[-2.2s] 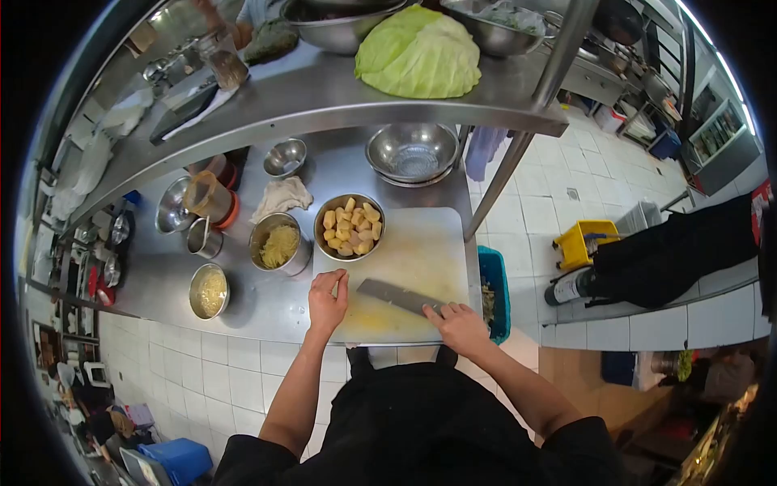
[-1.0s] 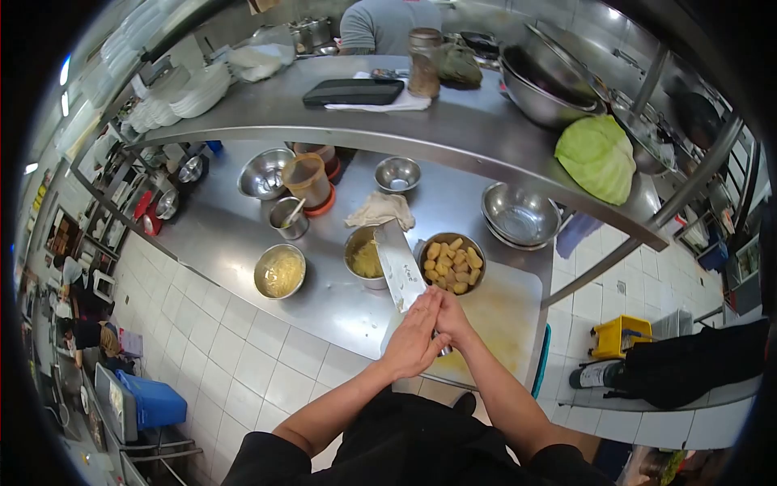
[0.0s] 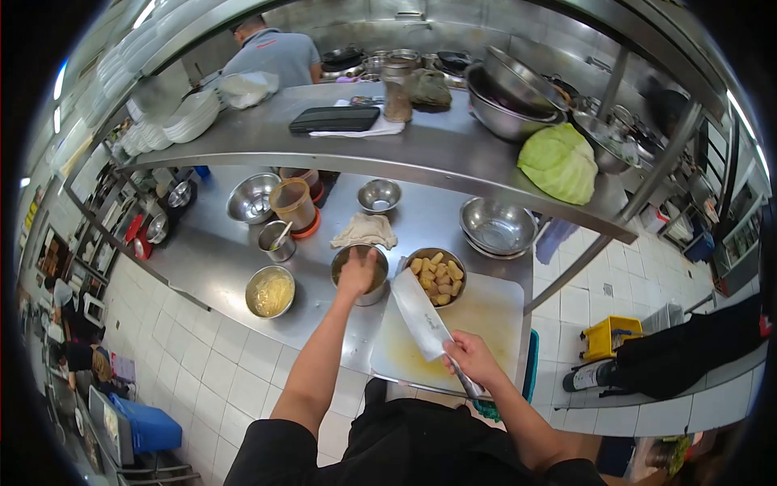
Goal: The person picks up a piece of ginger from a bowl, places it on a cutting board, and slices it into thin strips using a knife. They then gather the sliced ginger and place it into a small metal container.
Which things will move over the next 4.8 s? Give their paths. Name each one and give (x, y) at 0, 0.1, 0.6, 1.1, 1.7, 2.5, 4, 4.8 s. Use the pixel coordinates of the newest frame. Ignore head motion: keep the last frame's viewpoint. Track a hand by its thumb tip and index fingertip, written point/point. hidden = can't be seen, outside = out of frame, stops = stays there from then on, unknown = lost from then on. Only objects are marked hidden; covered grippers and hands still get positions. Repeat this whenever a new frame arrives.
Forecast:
steel cleaver: (421, 316) (445, 326) (495, 359) (495, 358) (491, 356) (494, 354) (483, 358) (472, 344)
left hand: (374, 249)/(352, 249) (366, 253)/(358, 253) (417, 278)/(428, 263) (431, 291)/(439, 275) (417, 295)/(415, 284) (465, 363)/(468, 348) (465, 362)/(467, 358) (460, 363)/(464, 359)
right hand: (444, 345)/(439, 348) (464, 360)/(460, 362) (504, 389)/(509, 389) (504, 390)/(508, 387) (503, 387)/(507, 383) (502, 386)/(509, 381) (500, 398)/(503, 393) (485, 383)/(488, 377)

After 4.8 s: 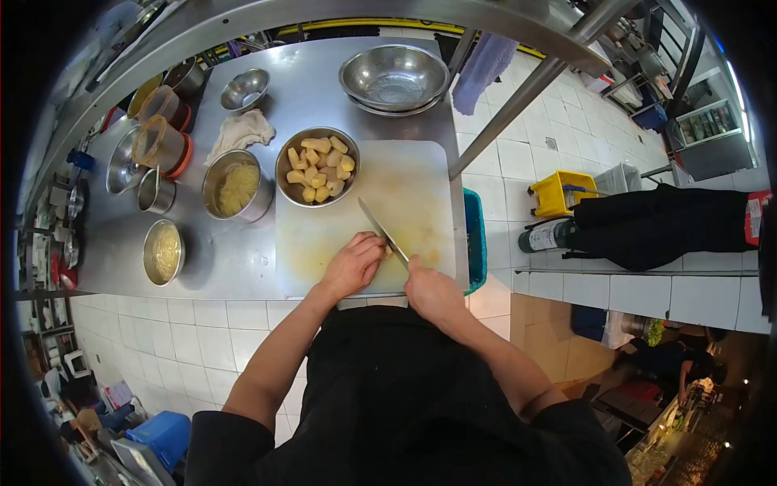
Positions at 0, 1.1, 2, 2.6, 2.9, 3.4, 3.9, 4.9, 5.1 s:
right hand: (415, 280)/(418, 271) (403, 273)/(410, 267) (413, 279)/(415, 272) (406, 274)/(409, 268) (403, 275)/(412, 268) (414, 284)/(421, 274) (424, 295)/(426, 283) (414, 282)/(417, 273) (412, 285)/(418, 277)

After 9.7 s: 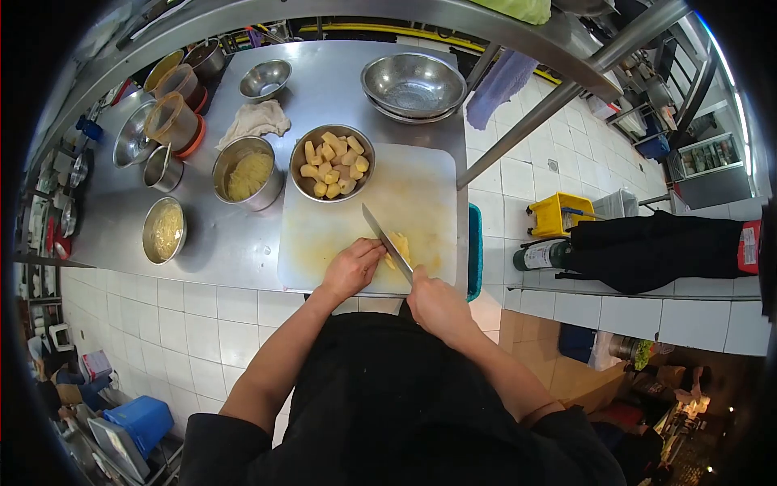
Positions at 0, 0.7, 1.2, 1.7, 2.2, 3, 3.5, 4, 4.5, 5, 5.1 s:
steel cleaver: (387, 243) (385, 241) (378, 234) (386, 240) (381, 237) (419, 228) (422, 226) (445, 230) (452, 253) (457, 256) (461, 255)
peeled ginger piece: (397, 250) (396, 250) (396, 247) (397, 247) (397, 246) (397, 247) (399, 250) (403, 250) (403, 247) (413, 240) (414, 242)
left hand: (378, 259)/(383, 250) (377, 261)/(384, 251) (378, 260)/(384, 252) (378, 259)/(382, 250) (377, 260)/(382, 251) (393, 261)/(396, 254) (400, 247)/(398, 238) (397, 242)/(398, 233) (403, 264)/(405, 251) (410, 253)/(414, 235) (412, 255)/(414, 231)
right hand: (416, 292)/(421, 284) (416, 291)/(418, 282) (405, 277)/(409, 269) (414, 284)/(420, 279) (405, 279)/(411, 273) (434, 275)/(441, 272) (431, 272)/(427, 262) (449, 273)/(455, 277) (466, 295)/(471, 296) (472, 299)/(477, 300) (476, 297)/(480, 298)

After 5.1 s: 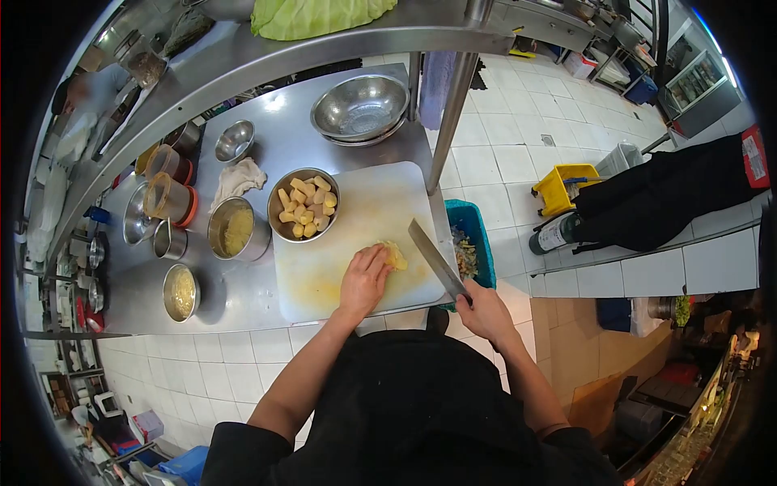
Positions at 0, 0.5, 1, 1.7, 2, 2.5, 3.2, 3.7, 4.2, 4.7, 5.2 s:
steel cleaver: (436, 259) (439, 251) (390, 267) (371, 267) (367, 264) (361, 263) (360, 262) (360, 261) (366, 269) (357, 259) (360, 264)
peeled ginger piece: hidden hidden (322, 193) (367, 277) stops
left hand: (391, 270)/(388, 247) (393, 258)/(386, 226) (326, 201)/(329, 186) (362, 282)/(365, 277) (361, 282)/(364, 277) (360, 284)/(362, 279) (358, 285)/(362, 280) (359, 276)/(360, 271) stops
right hand: (460, 297)/(466, 296) (465, 293)/(473, 291) (412, 310)/(421, 311) (402, 310)/(407, 301) (399, 307)/(405, 298) (394, 307)/(398, 299) (393, 308)/(399, 299) (391, 304)/(395, 295) (400, 313)/(406, 303) (387, 300)/(394, 291) (390, 308)/(397, 300)

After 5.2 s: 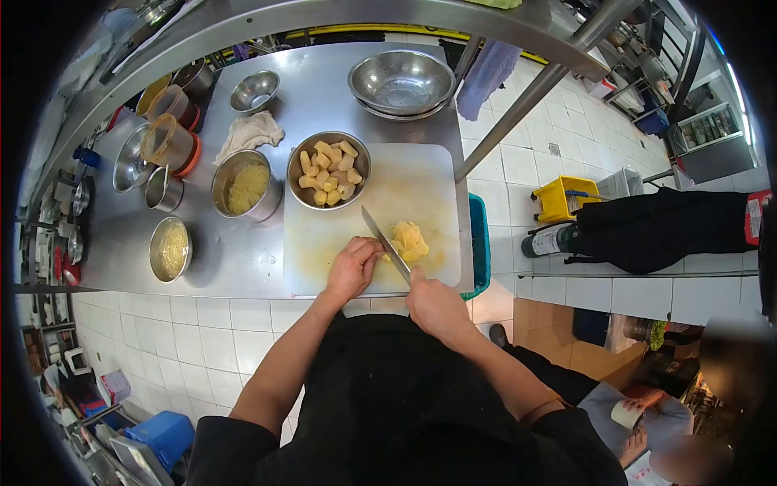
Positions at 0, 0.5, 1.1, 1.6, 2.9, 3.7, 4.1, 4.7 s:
right hand: (413, 293)/(419, 285) (415, 296)/(422, 287) (411, 285)/(414, 277) (405, 282)/(409, 273) (403, 284)/(407, 275) (404, 282)/(407, 275) (401, 283)/(408, 275) (417, 294)/(420, 285)

